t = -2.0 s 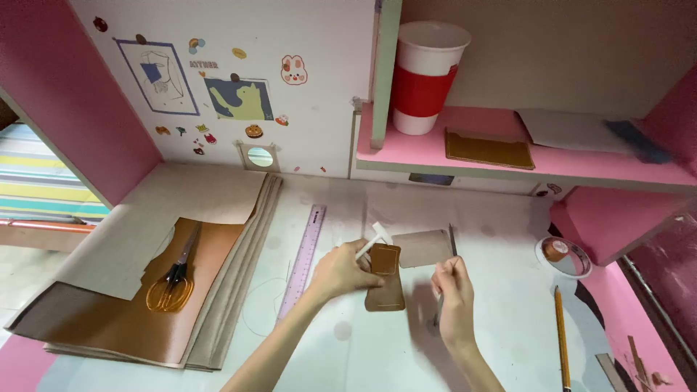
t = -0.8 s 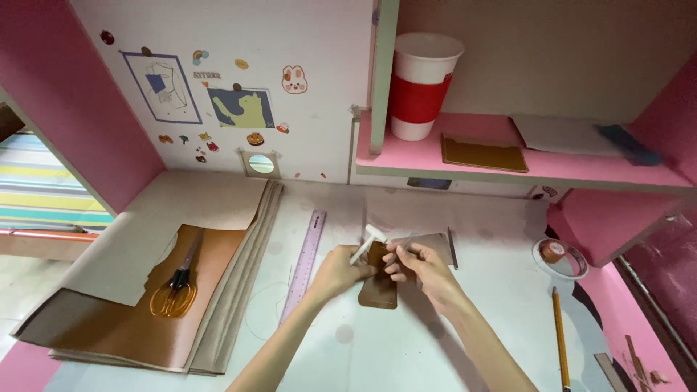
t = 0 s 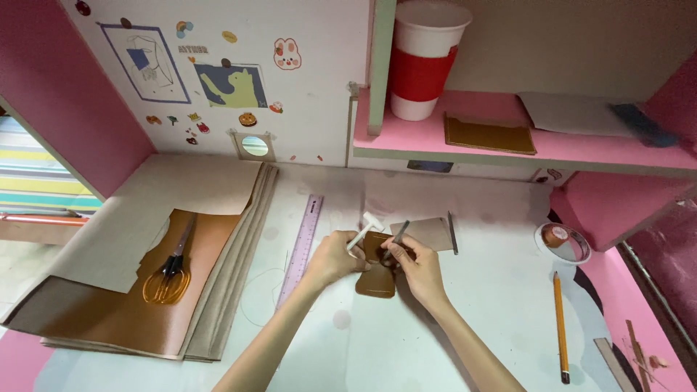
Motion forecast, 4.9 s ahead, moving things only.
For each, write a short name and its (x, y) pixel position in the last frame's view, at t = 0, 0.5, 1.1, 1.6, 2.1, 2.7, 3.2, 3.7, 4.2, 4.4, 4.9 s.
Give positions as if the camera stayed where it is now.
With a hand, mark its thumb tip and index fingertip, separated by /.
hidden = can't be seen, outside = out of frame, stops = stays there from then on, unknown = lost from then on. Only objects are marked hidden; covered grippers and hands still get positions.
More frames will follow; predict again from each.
small white mallet: (362, 234) (361, 234) (362, 234) (367, 233) (346, 179) (360, 171) (349, 179) stops
stitched brown leather wallet piece: (377, 265) (377, 266) (377, 266) (382, 261) (401, 198) (429, 170) (422, 178) stops
slim metal leather punch: (395, 240) (392, 243) (396, 241) (414, 230) (452, 196) (539, 172) (529, 186) (526, 189) (525, 190) (517, 200) (506, 215)
left hand: (367, 271)/(367, 256) (366, 268)/(364, 253) (364, 266)/(363, 257) (385, 262)/(378, 251) (390, 204)/(380, 187) (406, 178)/(388, 181) (402, 186)/(382, 190) stops
right hand: (389, 242)/(382, 246) (384, 246)/(379, 248) (387, 244)/(382, 246) (407, 230)/(395, 238) (444, 195)/(422, 196) (512, 172)/(499, 171) (500, 191)/(487, 186) (494, 194)/(479, 188) (491, 193)/(478, 190) (474, 194)/(470, 198) (463, 197)/(449, 200)

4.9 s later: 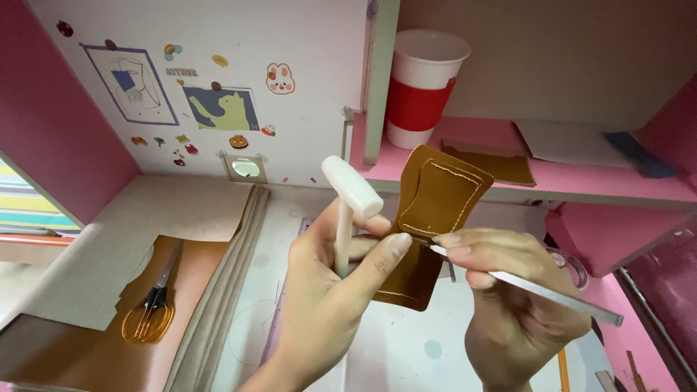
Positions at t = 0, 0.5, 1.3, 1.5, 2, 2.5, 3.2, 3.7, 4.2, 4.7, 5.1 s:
small white mallet: (345, 229) (342, 219) (360, 256) (349, 296) (360, 321) (361, 323) (354, 310) (358, 330) (372, 342) (361, 338) (357, 353)
stitched brown leather wallet piece: (424, 231) (424, 233) (410, 261) (388, 308) (384, 333) (385, 335) (378, 338) stops
slim metal leather punch: (521, 283) (521, 285) (459, 283) (412, 307) (408, 316) (412, 322) (389, 318) (389, 314) (385, 319) (381, 323) (381, 325)
left hand: (402, 239)/(380, 243) (402, 235)/(375, 240) (396, 272)/(393, 262) (376, 313)/(379, 318) (370, 335)/(373, 345) (365, 339)/(376, 332) (350, 326)/(357, 317) (350, 353)/(351, 377) (352, 377)/(345, 388) (341, 375)/outside outside
right hand: (474, 262)/(456, 259) (477, 263)/(458, 262) (436, 273)/(424, 279) (403, 311)/(394, 314) (398, 324)/(388, 322) (397, 330)/(388, 323) (380, 326)/(378, 332) (381, 324)/(379, 332) (378, 330)/(378, 329) stops

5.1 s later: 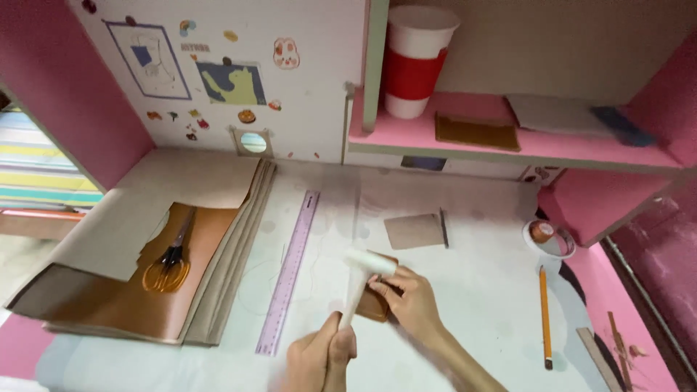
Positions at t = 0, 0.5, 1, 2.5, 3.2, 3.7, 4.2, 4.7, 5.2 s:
small white mallet: (355, 294) (360, 288) (330, 264) (366, 293) (351, 300) (360, 288) (372, 291) (355, 286) (370, 298)
left hand: (342, 329)/(347, 351) (354, 315)/(342, 334) (325, 304)/(326, 310) (335, 318)/(336, 350) (342, 327)/(341, 354) (346, 315)/(340, 349) (357, 322)/(341, 327) (342, 324)/(339, 345) (359, 325)/(344, 352)

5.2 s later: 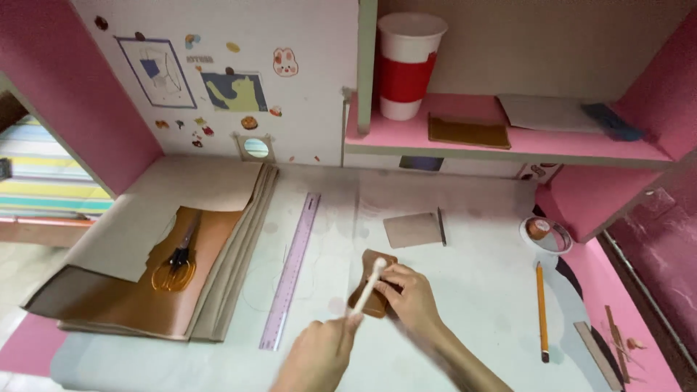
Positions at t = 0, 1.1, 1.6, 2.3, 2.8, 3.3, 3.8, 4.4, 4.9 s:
small white mallet: (368, 290) (368, 290) (371, 295) (334, 246) stops
stitched brown leather wallet piece: (375, 284) (375, 284) (373, 283) (374, 283) (374, 283) (401, 271) (386, 265) (374, 268) (375, 265)
slim metal leather punch: hidden hidden hidden (394, 265) (392, 268) (415, 252) (414, 252) (402, 265) (414, 253)
left hand: (359, 317)/(345, 344) (343, 317)/(343, 346) (348, 328)/(351, 372) (323, 252)/(313, 263) (364, 273)/(363, 269) (359, 257)/(375, 245) (377, 271)/(386, 272) (373, 267)/(379, 275) (370, 264)/(382, 267)
right hand: (374, 282)/(368, 277) (376, 283)/(366, 277) (375, 281)/(368, 280) (381, 274)/(380, 274) (381, 274)/(382, 278) (402, 264)/(391, 262) (402, 255)/(397, 258) (388, 268)/(383, 268) (402, 258)/(396, 259)

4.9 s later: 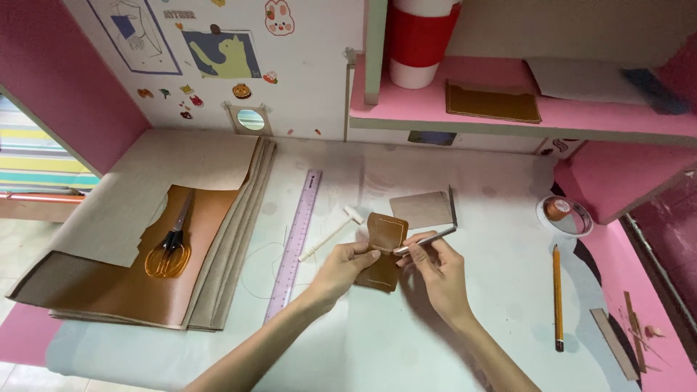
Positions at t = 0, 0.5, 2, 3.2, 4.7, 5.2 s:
slim metal leather punch: (426, 241) (425, 238) (398, 236) (381, 244) (377, 236) hidden
left hand: (377, 251)/(390, 253) (381, 264)/(378, 255) (365, 269)/(362, 259) (375, 237)/(382, 230) (376, 249)/(381, 260) (365, 252)/(374, 258)
right hand: (413, 245)/(406, 246) (414, 240)/(402, 250) (387, 236)/(381, 244) (379, 253)/(380, 258) (368, 209)/(368, 249) (361, 216)/(365, 244)

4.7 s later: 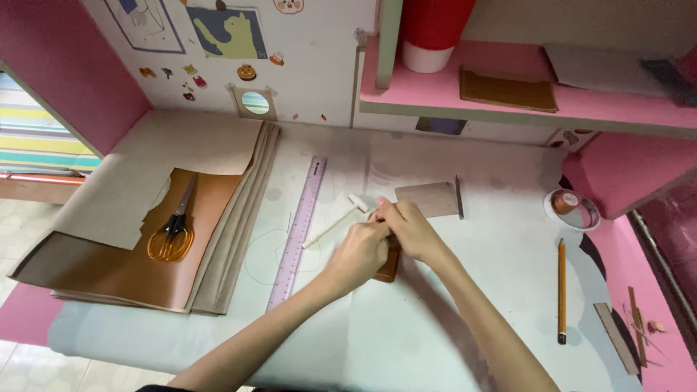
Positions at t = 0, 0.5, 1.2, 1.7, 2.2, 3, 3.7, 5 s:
stitched brown leather wallet piece: (388, 255) (388, 255) (388, 255) (388, 255) (388, 255) (381, 240) (369, 226) (378, 226)
slim metal leather punch: (382, 226) hidden hidden hidden hidden (362, 216) (354, 210) (356, 209)
left hand: (380, 240)/(385, 250) (369, 242)/(378, 249) (359, 243)/(367, 254) (362, 241)/(369, 252) (374, 241)/(380, 252) (356, 208)/(368, 210) stops
right hand: (375, 199)/(373, 239) (366, 205)/(369, 234) (353, 204)/(359, 235) (357, 204)/(358, 235) (368, 203)/(364, 232) (444, 178)/(416, 194) (379, 234)/(389, 230) (380, 236)/(384, 227)

